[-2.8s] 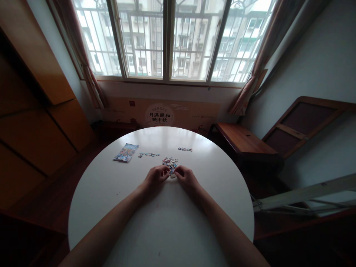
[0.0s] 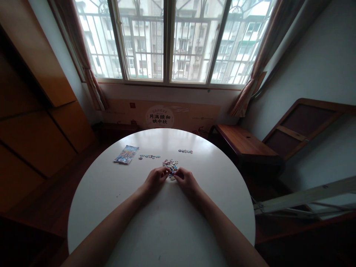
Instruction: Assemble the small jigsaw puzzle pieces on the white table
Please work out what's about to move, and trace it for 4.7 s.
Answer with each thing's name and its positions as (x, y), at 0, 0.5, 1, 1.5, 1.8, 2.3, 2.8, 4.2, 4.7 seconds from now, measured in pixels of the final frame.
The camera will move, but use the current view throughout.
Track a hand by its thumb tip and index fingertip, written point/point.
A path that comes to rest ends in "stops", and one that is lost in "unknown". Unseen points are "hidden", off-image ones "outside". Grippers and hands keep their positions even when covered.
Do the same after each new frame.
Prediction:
small jigsaw puzzle piece: (174, 174) (174, 174) (174, 173) (183, 169) (188, 166) (187, 167) (183, 161) (180, 154) (179, 155)
right hand: (175, 176)/(176, 177) (175, 175)/(176, 177) (175, 175)/(175, 176) (185, 170)/(184, 172) (190, 169)/(190, 171) (189, 169)/(187, 170) (183, 167)/(181, 163) (175, 161)/(179, 155) (190, 161)/(187, 160)

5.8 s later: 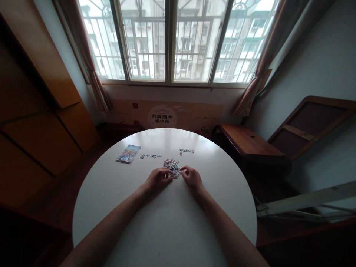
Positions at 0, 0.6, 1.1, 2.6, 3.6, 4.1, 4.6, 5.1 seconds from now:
right hand: (182, 172)/(180, 172) (180, 173)/(178, 174) (177, 174)/(176, 176) (176, 176)/(176, 179) (177, 174)/(176, 177) stops

